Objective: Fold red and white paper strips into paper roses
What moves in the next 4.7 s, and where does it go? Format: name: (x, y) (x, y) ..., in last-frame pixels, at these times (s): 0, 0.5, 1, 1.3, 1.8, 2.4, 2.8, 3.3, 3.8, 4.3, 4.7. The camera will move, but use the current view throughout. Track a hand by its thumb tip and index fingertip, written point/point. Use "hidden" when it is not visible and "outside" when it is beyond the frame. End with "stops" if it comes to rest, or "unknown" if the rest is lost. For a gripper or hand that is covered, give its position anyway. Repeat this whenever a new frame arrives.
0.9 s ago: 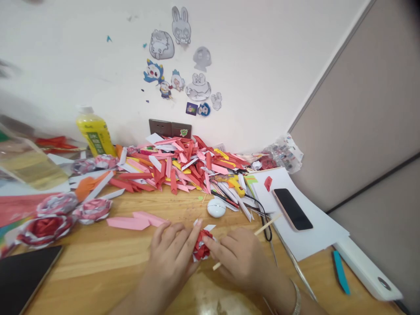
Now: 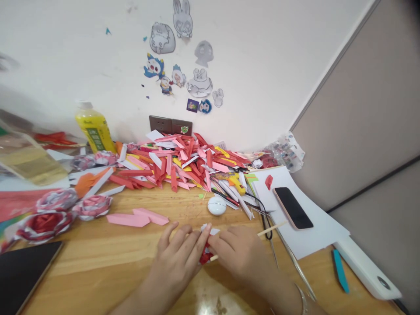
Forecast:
red and white paper rose: (206, 250) (208, 253) (196, 233) (204, 232) (202, 249) (203, 249) (203, 249) (202, 247) (204, 244) stops
thin wooden stick: (248, 241) (252, 241) (247, 235) (251, 234) (251, 231) (253, 238) (248, 238) (254, 241) (265, 247) (261, 244) (260, 246)
left hand: (202, 246)/(210, 229) (202, 251)/(210, 233) (200, 236)/(194, 218) (200, 241)/(196, 216) (197, 252)/(205, 231) (199, 250)/(205, 243) (201, 249)/(206, 242) (199, 248)/(205, 240) (199, 244)/(202, 237) stops
right hand: (211, 244)/(212, 248) (213, 244)/(208, 240) (214, 235)/(211, 225) (222, 228)/(214, 228) (219, 235)/(212, 230) (216, 238)/(209, 239) (215, 237)/(207, 238) (217, 240)/(209, 241) (218, 238)/(212, 243) (217, 237)/(209, 239) (217, 239)/(209, 240)

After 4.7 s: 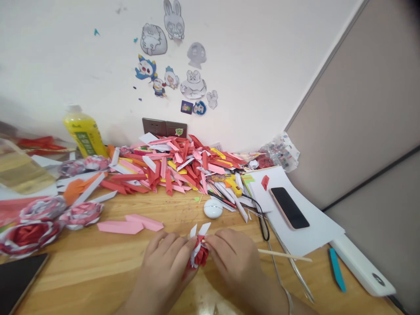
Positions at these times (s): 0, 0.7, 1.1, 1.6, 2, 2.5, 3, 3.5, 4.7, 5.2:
thin wooden stick: (257, 250) (249, 251) stops

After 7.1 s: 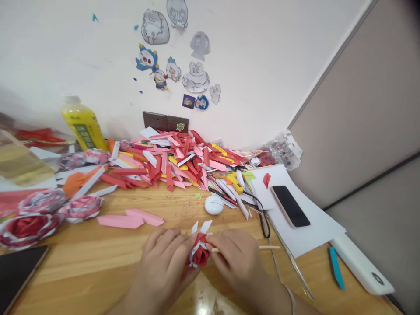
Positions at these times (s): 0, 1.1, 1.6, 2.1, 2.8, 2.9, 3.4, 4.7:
red and white paper rose: (199, 250) (196, 241) (200, 248) (199, 246) (200, 250) (200, 250) (200, 251) (202, 254)
thin wooden stick: (246, 249) (251, 247) (250, 232) (254, 227) (247, 237) (248, 237) (249, 245) (252, 250)
left hand: (195, 249)/(198, 245) (199, 250)/(194, 231) (196, 256)/(194, 236) (197, 253)/(200, 231) (197, 254)/(202, 234) (197, 256)/(202, 234) stops
right hand: (214, 244)/(206, 248) (212, 229)/(207, 232) (216, 227)/(212, 229) (223, 225)/(212, 213) (212, 242)/(206, 241) (212, 242)/(206, 242) (213, 242)/(205, 244) (210, 239)/(205, 247)

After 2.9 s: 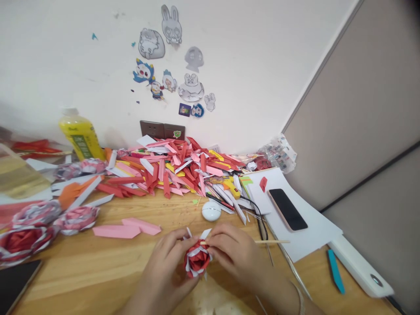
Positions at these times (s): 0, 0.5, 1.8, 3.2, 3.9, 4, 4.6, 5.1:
thin wooden stick: (245, 242) (245, 251) (248, 256) (244, 252) stops
right hand: (209, 249)/(203, 249) (210, 249)/(202, 252) (207, 247)/(202, 255) (209, 253)/(202, 254) (206, 253)/(209, 257) (206, 251)/(210, 257) (210, 251)/(204, 258) (209, 248)/(208, 255)

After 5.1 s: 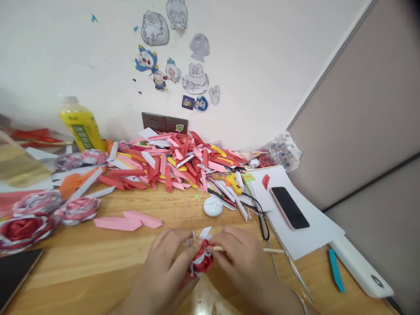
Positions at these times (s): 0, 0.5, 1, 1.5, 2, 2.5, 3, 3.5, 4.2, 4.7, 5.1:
red and white paper rose: (201, 257) (200, 258) (193, 248) (201, 247) (195, 248) stops
thin wooden stick: (249, 249) (246, 250) (248, 247) (250, 244) (247, 249) (249, 246) (250, 256) (246, 251) (250, 251) (245, 258) (250, 264)
left hand: (193, 256)/(202, 245) (196, 255)/(202, 243) (198, 255)/(191, 235) (202, 261)/(199, 234) (201, 254)/(198, 233) (197, 251)/(198, 237) (195, 250)/(198, 238) (194, 251)/(198, 239) stops
right hand: (212, 244)/(209, 251) (210, 250)/(204, 252) (207, 241)/(203, 236) (214, 231)/(210, 239) (217, 236)/(206, 228) (210, 243)/(200, 239) (210, 249)/(200, 239) (208, 247)/(202, 238) (209, 242)/(203, 219) (210, 244)/(206, 246) (212, 241)/(204, 244)

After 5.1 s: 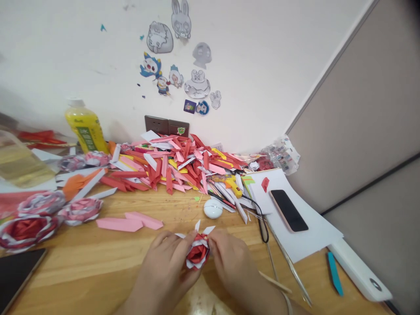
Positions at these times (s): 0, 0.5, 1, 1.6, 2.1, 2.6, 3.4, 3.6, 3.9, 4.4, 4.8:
thin wooden stick: (249, 265) (248, 261) (249, 261) (248, 254) (247, 254) (247, 255) (247, 250) stops

